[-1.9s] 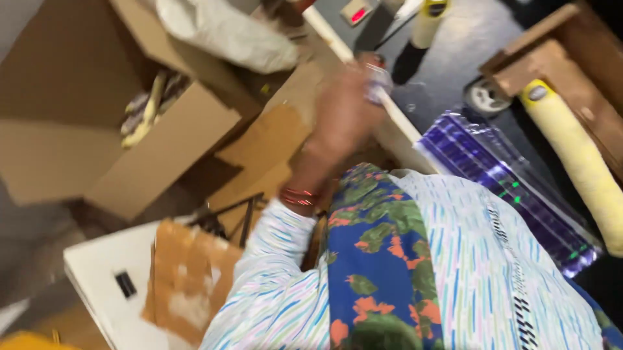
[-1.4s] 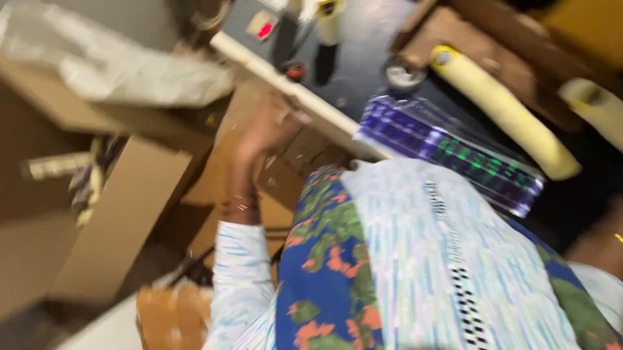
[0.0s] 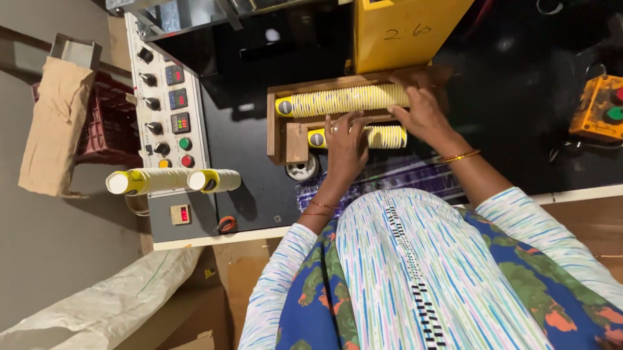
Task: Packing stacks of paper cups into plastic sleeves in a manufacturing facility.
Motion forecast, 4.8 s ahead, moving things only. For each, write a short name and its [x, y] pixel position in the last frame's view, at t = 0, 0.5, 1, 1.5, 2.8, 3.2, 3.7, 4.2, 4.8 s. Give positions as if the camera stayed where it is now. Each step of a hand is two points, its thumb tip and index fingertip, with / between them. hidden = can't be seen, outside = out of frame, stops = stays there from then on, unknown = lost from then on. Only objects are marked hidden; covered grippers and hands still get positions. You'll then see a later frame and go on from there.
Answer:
short stack of yellow paper cups: [401, 94] [404, 93] [411, 88] [409, 87] [436, 100] stops
clear plastic sleeve with purple print: [385, 179] [385, 179] [385, 179] [385, 179] [394, 179] [386, 184] [385, 182] [385, 191] [392, 199]
left hand: [367, 135]/[368, 118] [386, 105]/[387, 89] [398, 103]/[388, 92] [395, 96]/[384, 89] [376, 175]/[364, 174] [357, 197]/[351, 183] [344, 205]/[344, 208] [324, 235]/[327, 235] [377, 220]/[367, 225]
right hand: [392, 109]/[395, 77] [414, 108]/[407, 78] [409, 110]/[406, 72] [406, 105]/[409, 64] [451, 169]/[455, 148] [429, 171]/[428, 164] [438, 169]/[432, 158] [446, 173]/[442, 153] [398, 195]/[391, 190]

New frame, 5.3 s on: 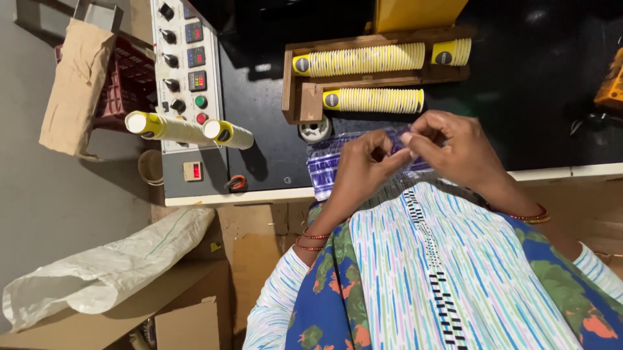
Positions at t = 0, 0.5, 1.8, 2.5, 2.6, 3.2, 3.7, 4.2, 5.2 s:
long stack of yellow paper cups: [359, 60] [359, 60] [359, 60] [359, 60] [359, 60] [361, 67] [358, 78] [375, 113] [439, 162]
clear plastic sleeve with purple print: [401, 156] [407, 143] [398, 122] [389, 130] [385, 132] [313, 120] [315, 90] [320, 112] [342, 119]
left hand: [407, 150]/[386, 161] [401, 133]/[408, 118] [391, 125]/[379, 87] [388, 101]/[385, 106] [383, 97]/[381, 107] [309, 83]/[307, 80] [302, 55]/[316, 50] [324, 61]/[340, 55] [294, 15]/outside
right hand: [405, 143]/[414, 137] [418, 126]/[422, 136] [411, 112]/[409, 82] [397, 126]/[412, 134] [393, 133]/[409, 138] [416, 66]/[426, 71] [413, 154]/[401, 105] [396, 173]/[411, 92] [431, 149]/[484, 87]

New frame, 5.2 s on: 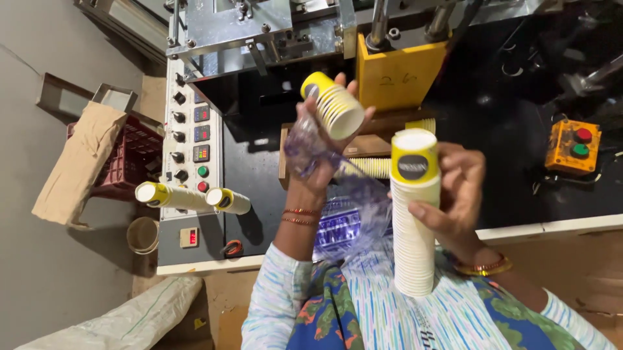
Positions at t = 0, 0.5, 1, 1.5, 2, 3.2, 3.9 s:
long stack of yellow paper cups: [415, 214] [445, 203] [453, 204] [417, 199] [390, 204] [369, 202] [367, 177]
short stack of yellow paper cups: [421, 125] [421, 125] [421, 125] [421, 125] [421, 126] [388, 141] [388, 141]
clear plastic sleeve with purple print: [336, 180] [350, 183] [370, 180] [370, 206] [338, 203] [328, 196] [301, 177]
left hand: [297, 102]/[326, 80] [318, 128]/[329, 127] [354, 128]/[378, 118] [378, 164]/[394, 164] [312, 155]/[335, 149] [314, 147]/[332, 145] [299, 140]/[300, 129]
right hand: [411, 204]/[445, 156] [454, 185]/[468, 175] [455, 196]/[478, 163] [413, 209]/[445, 156] [436, 130]/[434, 123] [430, 147]/[432, 131] [361, 97]/[338, 83]

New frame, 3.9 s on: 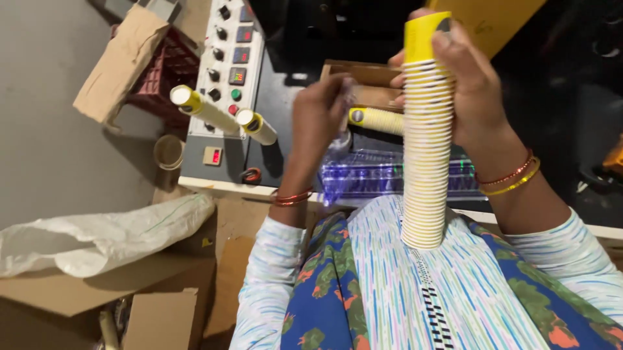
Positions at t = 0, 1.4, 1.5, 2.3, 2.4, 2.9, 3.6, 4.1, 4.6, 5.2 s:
long stack of yellow paper cups: [426, 131] [352, 129] [350, 122] [374, 125] [384, 121] [509, 103] [397, 167] [376, 184] [244, 233] hidden
clear plastic sleeve with purple print: [341, 131] [362, 133] [358, 126] [397, 164] [409, 147] [498, 111] [388, 156] [373, 168] [246, 230] hidden
single yellow paper cup: [440, 158] [440, 158] [440, 158] [440, 158] [440, 158] [440, 158] [440, 158] [440, 158] [440, 158] [424, 152]
left hand: [349, 91]/[351, 80] [435, 173]/[435, 153] [458, 177]/[463, 161] [420, 148]/[405, 104] [413, 150]/[408, 124] [387, 124]/[387, 120] [382, 153]/[375, 124] [375, 160]/[377, 143] [292, 196]/[290, 170] [324, 190]/[314, 176]
right hand: [441, 41]/[415, 25] [420, 164]/[424, 127] [416, 137]/[420, 110] [441, 169]/[422, 173] [471, 148]/[460, 142] [402, 144]/[402, 140] [425, 113]/[416, 112] [397, 143]/[395, 125] [433, 140]/[438, 129] [422, 162]/[431, 140]

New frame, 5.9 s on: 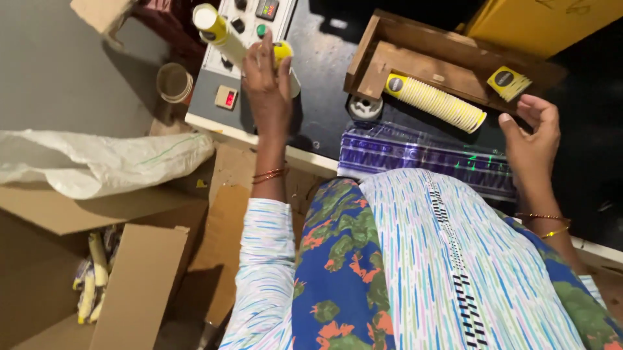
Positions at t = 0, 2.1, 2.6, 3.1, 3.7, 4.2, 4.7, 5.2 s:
short stack of yellow paper cups: [508, 83] [508, 83] [508, 83] [415, 68] hidden hidden hidden hidden
single yellow paper cup: [280, 53] hidden [281, 72] stops
long stack of yellow paper cups: hidden hidden outside [556, 73] [585, 91] [480, 69] [468, 59] [464, 61]
left hand: [292, 60]/[273, 35] [328, 121]/[328, 109] [388, 102]/[391, 80] [402, 89]/[411, 51] [431, 111]/[441, 78] [394, 64]/[411, 37] [462, 91]/[479, 82] [499, 97]/[491, 83]

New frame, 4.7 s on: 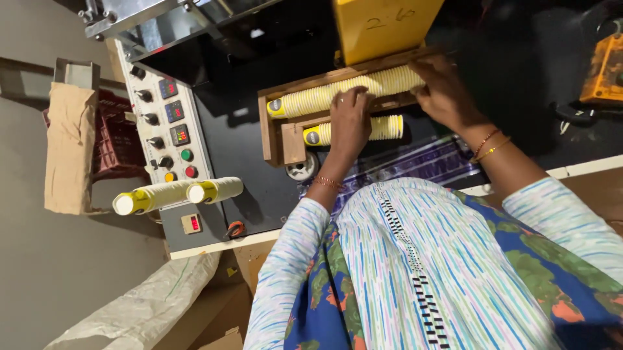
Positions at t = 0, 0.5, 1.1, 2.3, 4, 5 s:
long stack of yellow paper cups: [346, 91] [344, 92] [335, 99] stops
short stack of yellow paper cups: hidden [412, 77] [447, 76] stops
pile of purple printed plastic sleeves: [401, 170] [401, 170] [401, 170] [393, 181] [370, 223] [370, 223]
clear plastic sleeve with purple print: hidden hidden hidden [393, 173] [389, 170] [455, 175]
left hand: [364, 108]/[372, 95] [402, 90]/[387, 82] [382, 152]/[384, 146] [304, 189]/[303, 205] [379, 197]/[382, 167] [402, 179]/[385, 162]
right hand: [415, 89]/[412, 63] [407, 99]/[407, 61] [462, 129]/[476, 110] [487, 127]/[484, 125] [597, 114]/[589, 104] [412, 179]/[413, 166]

